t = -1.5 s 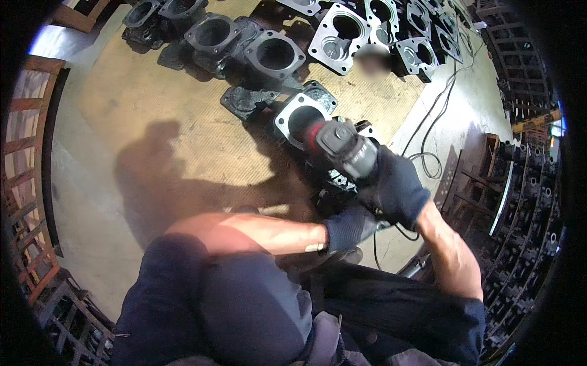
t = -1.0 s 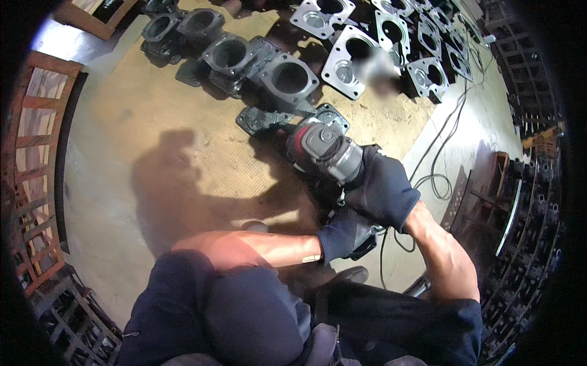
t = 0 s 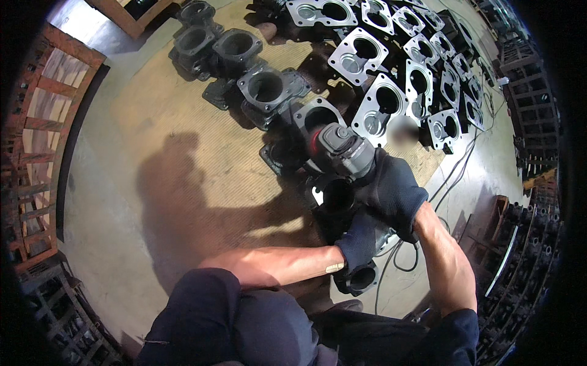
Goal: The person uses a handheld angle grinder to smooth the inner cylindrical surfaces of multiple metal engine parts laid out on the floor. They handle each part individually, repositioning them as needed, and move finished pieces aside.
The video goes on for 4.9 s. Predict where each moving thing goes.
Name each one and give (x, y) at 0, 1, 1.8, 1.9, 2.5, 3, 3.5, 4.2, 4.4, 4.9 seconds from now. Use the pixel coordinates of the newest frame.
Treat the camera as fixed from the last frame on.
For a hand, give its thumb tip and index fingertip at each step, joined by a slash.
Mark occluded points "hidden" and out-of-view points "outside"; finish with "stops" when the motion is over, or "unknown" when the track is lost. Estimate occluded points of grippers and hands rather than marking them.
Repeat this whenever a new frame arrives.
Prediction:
grey and red angle grinder: (354, 157) (336, 144) (350, 142) (344, 121) (351, 170) (337, 142) (374, 173) (375, 175) (354, 162) (355, 146)
left hand: (382, 221)/(388, 211) (382, 205)/(385, 196) (381, 212)/(383, 203) (384, 193)/(388, 181) (378, 240)/(383, 232) (370, 217)/(370, 215) (401, 237)/(404, 223) (402, 242)/(409, 232) (380, 238)/(382, 231) (385, 215)/(387, 209)
right hand: (361, 186)/(365, 166) (342, 170)/(353, 146) (353, 171)/(360, 148) (353, 151)/(360, 131) (356, 201)/(362, 175) (343, 176)/(351, 151) (368, 203)/(379, 181) (370, 206)/(382, 182) (361, 194)/(368, 169) (359, 178)/(368, 155)

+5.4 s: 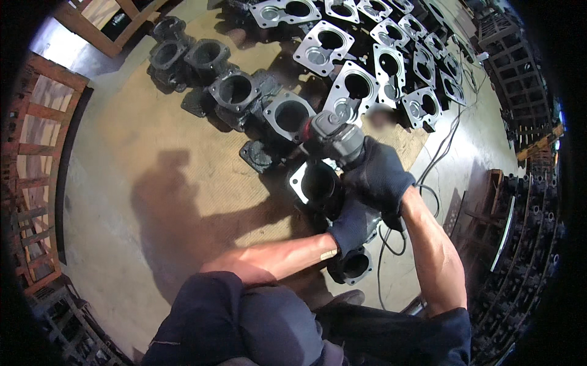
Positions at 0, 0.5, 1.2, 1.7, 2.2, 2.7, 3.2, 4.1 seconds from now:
grey and red angle grinder: (346, 145) (406, 105) (515, 213) (427, 137) (381, 174) (375, 130) (317, 137) (293, 107)
left hand: (376, 217)/(378, 215) (429, 192)/(433, 178) (505, 304)/(514, 279) (437, 317)/(437, 279) (378, 263)/(388, 255) (373, 215)/(384, 205) (337, 229)/(342, 208) (322, 206)/(335, 190)
right hand: (350, 174)/(358, 154) (409, 141)/(409, 118) (530, 270)/(525, 237) (427, 165)/(423, 134) (357, 186)/(365, 174) (356, 160)/(364, 147) (281, 150)/(305, 134) (266, 124)/(291, 107)

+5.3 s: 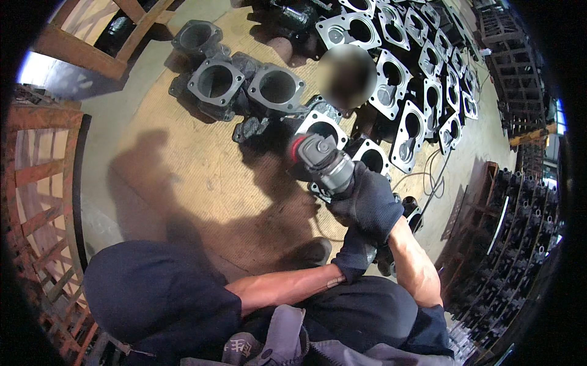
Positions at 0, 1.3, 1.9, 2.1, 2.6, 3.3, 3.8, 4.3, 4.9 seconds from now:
grey and red angle grinder: (336, 172) (366, 188) (366, 192) (360, 193) (378, 179) (367, 192) (363, 148) (361, 148) (380, 192)
left hand: (381, 230)/(379, 214) (390, 247)/(389, 233) (387, 248)/(388, 235) (385, 248)/(386, 235) (392, 241)/(397, 226) (382, 250)/(385, 235) (386, 230)/(390, 211) (383, 243)/(387, 211) (397, 253)/(398, 246)
right hand: (330, 205)/(348, 175) (353, 214)/(372, 195) (356, 218)/(370, 198) (356, 219)/(370, 197) (369, 206)/(383, 188) (359, 218)/(371, 196) (364, 178)/(370, 152) (355, 177)/(366, 150) (364, 214)/(379, 191)

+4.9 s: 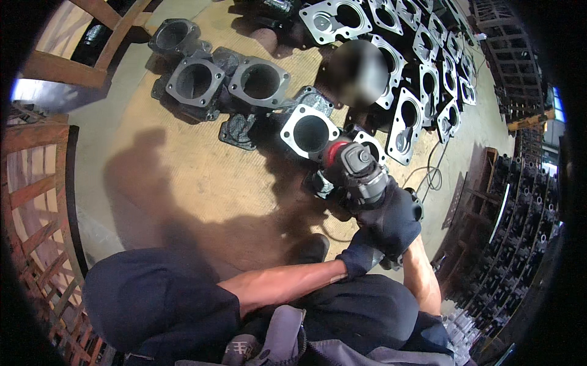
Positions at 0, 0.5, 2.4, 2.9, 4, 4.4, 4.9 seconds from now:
grey and red angle grinder: (369, 182) (365, 163) (340, 106) (311, 87) (297, 111) (293, 129) (293, 85)
left hand: (392, 243)/(393, 236) (387, 230)/(388, 212) (376, 185)/(383, 177) (351, 181)/(358, 166) (342, 182)/(347, 171) (346, 186)/(349, 173) (336, 169)/(342, 169)
right hand: (353, 209)/(367, 182) (354, 195)/(362, 167) (330, 137)/(347, 115) (307, 112)/(316, 88) (293, 140)/(302, 112) (299, 155)/(310, 130) (293, 115)/(305, 91)

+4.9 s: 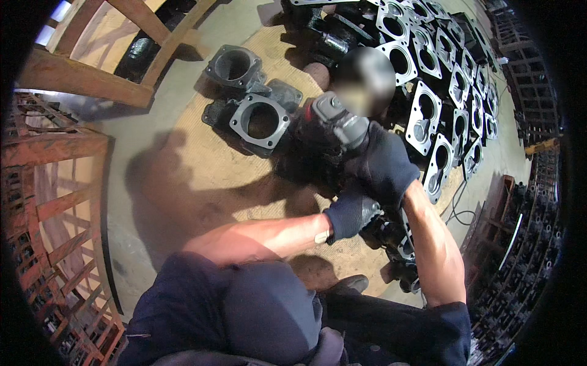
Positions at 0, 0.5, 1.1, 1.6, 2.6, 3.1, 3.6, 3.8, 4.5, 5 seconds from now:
grey and red angle grinder: (349, 130) (361, 174) (370, 170) (369, 173) (373, 167) (378, 148) (380, 155) (374, 172) (350, 124) (362, 162)
left hand: (379, 208)/(383, 207) (390, 234)/(397, 218) (397, 232)/(405, 216) (398, 235)/(403, 216) (398, 232)/(404, 215) (397, 227)/(402, 218) (401, 226)/(404, 218) (401, 227)/(406, 215) (378, 203)/(380, 200) (393, 230)/(401, 217)
right hand: (350, 162)/(360, 138) (360, 204)/(371, 180) (369, 201)/(379, 177) (369, 204)/(381, 179) (370, 200)/(382, 175) (373, 178)/(382, 158) (374, 182)/(381, 161) (366, 197)/(375, 172) (351, 156)/(357, 131) (352, 191)/(371, 167)

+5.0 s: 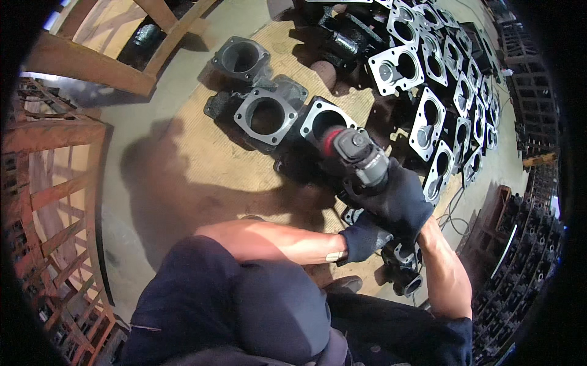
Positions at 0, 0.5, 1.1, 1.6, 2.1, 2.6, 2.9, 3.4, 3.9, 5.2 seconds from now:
grey and red angle grinder: (368, 165) (381, 138) (359, 140) (313, 144) (314, 98) (312, 111) (324, 113) (324, 159) (338, 153) (347, 133)
left hand: (393, 234)/(402, 223) (400, 213)/(408, 203) (389, 212)/(396, 195) (368, 206)/(368, 191) (357, 171)/(363, 163) (356, 180)/(362, 165) (363, 181)/(369, 165) (364, 202)/(371, 189) (373, 213)/(380, 196) (374, 209)/(384, 193)
right hand: (357, 193)/(376, 170) (374, 168)/(380, 147) (347, 175)/(359, 146) (316, 180)/(327, 149) (313, 135)/(321, 109) (315, 145)/(323, 117) (319, 146)/(333, 119) (324, 189)/(334, 161) (331, 186)/(339, 160) (340, 163)/(350, 141)

